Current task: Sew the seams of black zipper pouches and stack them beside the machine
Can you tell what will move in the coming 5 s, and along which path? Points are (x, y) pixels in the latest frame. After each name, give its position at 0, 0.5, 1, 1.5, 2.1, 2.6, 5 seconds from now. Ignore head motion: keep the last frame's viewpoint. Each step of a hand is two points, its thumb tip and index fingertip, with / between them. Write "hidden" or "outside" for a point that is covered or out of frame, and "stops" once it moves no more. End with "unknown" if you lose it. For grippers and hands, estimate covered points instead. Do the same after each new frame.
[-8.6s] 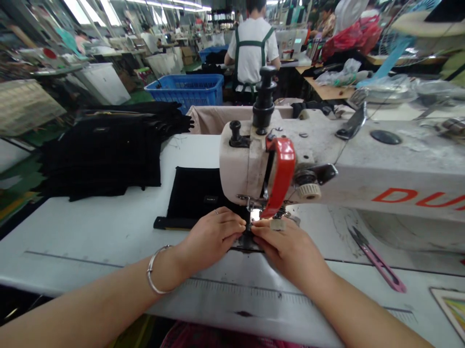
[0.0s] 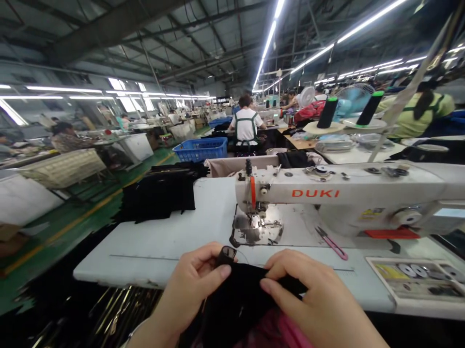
black zipper pouch: (236, 298) (197, 293) (214, 235) (217, 238) (217, 240) (217, 238) hidden
left hand: (232, 268)/(232, 262) (226, 252)/(226, 257) (250, 215)/(249, 210) (244, 230)/(253, 226) stops
right hand: (271, 282)/(271, 290) (243, 295)/(221, 295) (250, 234)/(245, 238) (254, 240)/(246, 239) stops

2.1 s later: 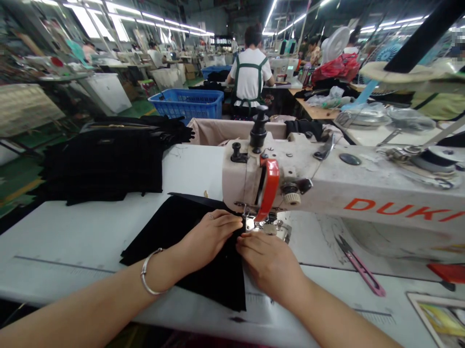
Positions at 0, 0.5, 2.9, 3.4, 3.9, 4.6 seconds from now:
black zipper pouch: (189, 246) (188, 244) hidden (191, 229) (185, 241) (192, 244)

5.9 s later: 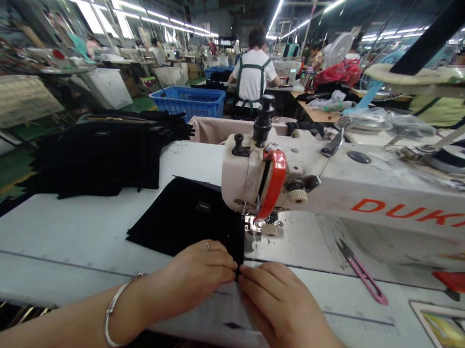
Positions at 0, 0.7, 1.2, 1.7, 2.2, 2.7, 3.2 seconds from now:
black zipper pouch: (193, 220) (197, 190) (198, 180) (197, 224) (196, 289) (194, 288) (193, 297)
left hand: (227, 280)/(236, 282) (233, 229)/(240, 233) (235, 212)/(238, 218) unknown
right hand: (248, 295)/(235, 283) (249, 251)/(241, 242) (250, 246)/(240, 238) (249, 247)/(240, 235) (248, 248)/(238, 247) (258, 328)/outside outside

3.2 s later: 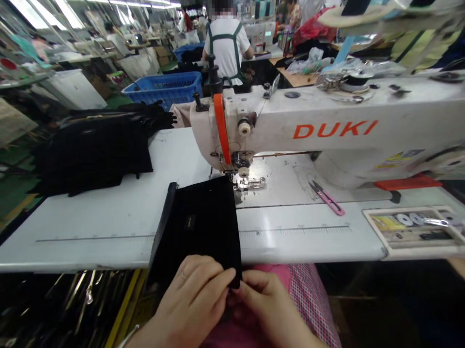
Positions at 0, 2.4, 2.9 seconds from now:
black zipper pouch: (198, 235) (199, 205) (200, 184)
left hand: (218, 284)/(232, 276) (223, 252)/(235, 252) (221, 223)/(234, 222)
right hand: (233, 281)/(226, 296) (238, 249)/(231, 255) (239, 225)/(230, 223)

